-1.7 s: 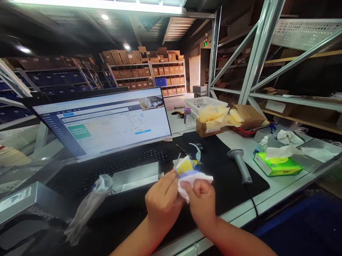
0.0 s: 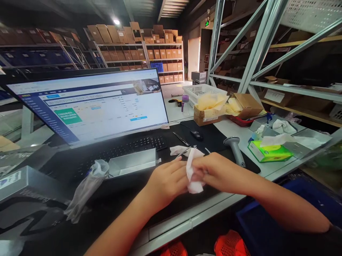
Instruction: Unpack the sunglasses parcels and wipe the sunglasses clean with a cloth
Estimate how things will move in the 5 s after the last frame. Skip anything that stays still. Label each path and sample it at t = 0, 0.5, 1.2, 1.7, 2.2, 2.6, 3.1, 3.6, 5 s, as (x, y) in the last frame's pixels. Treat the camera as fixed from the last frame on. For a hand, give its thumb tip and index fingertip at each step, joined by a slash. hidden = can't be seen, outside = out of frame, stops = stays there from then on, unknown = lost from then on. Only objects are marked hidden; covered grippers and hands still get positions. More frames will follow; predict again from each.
sunglasses with blue-yellow mirrored lens: (191, 173) (190, 175) (198, 186) (196, 183) (191, 169) (187, 165) (189, 167) (192, 166) (196, 166)
white wiping tissue: (193, 171) (199, 174) (212, 181) (210, 179) (228, 136) (190, 166) (190, 167) (193, 158) (198, 158)
left hand: (195, 185)/(192, 179) (193, 182)/(191, 179) (194, 191)/(194, 183) (195, 192)/(191, 186) (184, 178)/(182, 173) (189, 174)/(182, 169) (192, 175)/(185, 173) (193, 177)/(186, 173) (193, 175)/(190, 174)
right hand: (196, 177)/(202, 181) (197, 174)/(191, 164) (210, 184)/(224, 174) (210, 185)/(225, 176) (231, 137)/(230, 131) (198, 165)/(194, 158) (194, 168)/(191, 162) (199, 153)/(193, 152) (201, 150)/(194, 150)

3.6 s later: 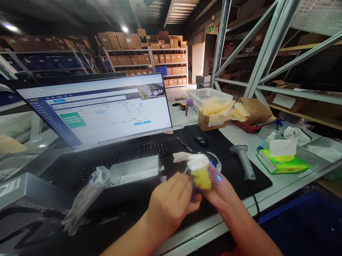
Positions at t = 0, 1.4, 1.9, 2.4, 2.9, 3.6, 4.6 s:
white wiping tissue: (199, 171) (205, 171) (202, 177) (205, 172) (207, 167) (220, 165) (245, 170)
left hand: (200, 194)/(192, 189) (200, 191)/(197, 189) (199, 188)/(192, 183) (196, 188)/(190, 183) (196, 187)/(191, 184) (194, 186)/(191, 182) (193, 186)/(190, 187)

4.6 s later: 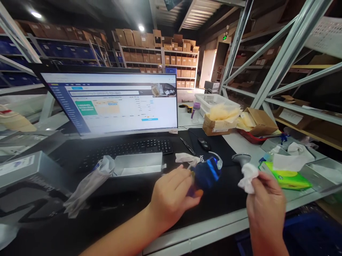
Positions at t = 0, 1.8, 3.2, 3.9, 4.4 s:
sunglasses with blue-yellow mirrored lens: (203, 176) (205, 183) (202, 186) (201, 201) (200, 186)
white wiping tissue: (248, 178) (199, 166) (261, 192) (213, 202) (195, 174)
left hand: (198, 186)/(195, 186) (201, 192)/(195, 192) (196, 191)/(194, 190) (198, 204)/(192, 203) (193, 186)/(191, 185)
right hand: (244, 173)/(247, 169) (199, 163)/(199, 163) (264, 191)/(260, 182) (214, 198)/(205, 189) (194, 164)/(200, 165)

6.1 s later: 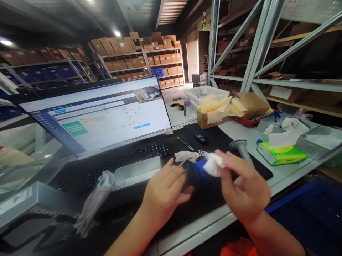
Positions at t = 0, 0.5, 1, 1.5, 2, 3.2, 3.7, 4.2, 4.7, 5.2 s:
sunglasses with blue-yellow mirrored lens: (194, 174) (191, 170) (197, 167) (196, 174) (193, 171) (194, 175) (167, 151) (161, 177) (169, 180) (161, 150)
white wiping tissue: (214, 164) (191, 166) (190, 170) (213, 171) (193, 171) (196, 181) (172, 167) (210, 175) (177, 207) (239, 131)
left hand: (189, 183)/(187, 181) (191, 183)/(188, 181) (193, 183)/(192, 183) (192, 185)/(189, 184) (191, 179)/(189, 180) (196, 183)/(187, 180) (171, 169)/(170, 164) (151, 166)/(166, 170) (161, 165)/(172, 170) (155, 153)/(162, 156)
right hand: (220, 167)/(215, 159) (196, 183)/(184, 178) (195, 183)/(184, 182) (221, 166)/(226, 166) (196, 177)/(196, 165) (199, 185)/(197, 177) (178, 179)/(168, 185) (222, 177)/(219, 175) (186, 198)/(178, 210) (249, 132)/(242, 129)

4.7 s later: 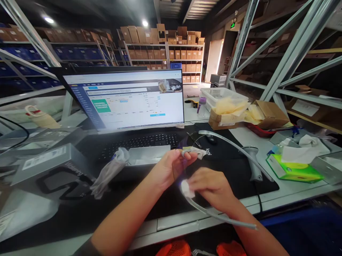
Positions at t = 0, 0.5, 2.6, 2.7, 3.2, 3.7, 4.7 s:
sunglasses with blue-yellow mirrored lens: (184, 164) (176, 138) (175, 104) (177, 102) (173, 97) (171, 97) (146, 139)
white wiping tissue: (187, 188) (254, 136) hidden hidden hidden hidden hidden
small white tag: hidden hidden hidden hidden (142, 142) (140, 146) (121, 138)
left hand: (181, 149)/(187, 156) (170, 140)/(176, 144) unknown
right hand: (196, 184)/(189, 191) (264, 139)/(257, 135) (183, 111)/(186, 120) (184, 109)/(187, 117) (179, 111)/(181, 121) (176, 113)/(178, 123) (163, 130)/(162, 132)

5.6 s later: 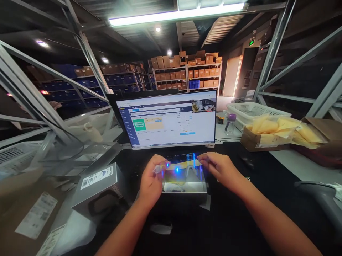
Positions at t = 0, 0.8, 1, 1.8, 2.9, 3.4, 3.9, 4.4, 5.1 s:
sunglasses with blue-yellow mirrored lens: (184, 169) (217, 133) (214, 136) (231, 129) (214, 135) (207, 153) (205, 151) (210, 146) outside
grey drawstring pouch: (144, 189) (144, 189) (144, 189) (144, 189) (144, 189) (144, 189) (149, 179) (179, 201) (180, 206)
translucent plastic sleeve: (206, 203) (206, 203) (207, 204) (214, 206) (192, 201) (190, 198) (190, 198) hidden hidden
left hand: (165, 166)/(167, 166) (199, 195)/(202, 191) (215, 210)/(218, 203) (224, 180)/(218, 182) (184, 203)/(188, 203) (172, 187)/(171, 182) (145, 177)/(150, 179) (163, 217)/(171, 209) (175, 216)/(178, 217)
right hand: (203, 161)/(198, 163) (233, 138)/(231, 134) (233, 138)/(230, 135) (246, 130)/(243, 128) (231, 137)/(231, 133) (224, 150)/(224, 142) (220, 149)/(218, 144) (229, 150)/(226, 146) outside/(240, 255)

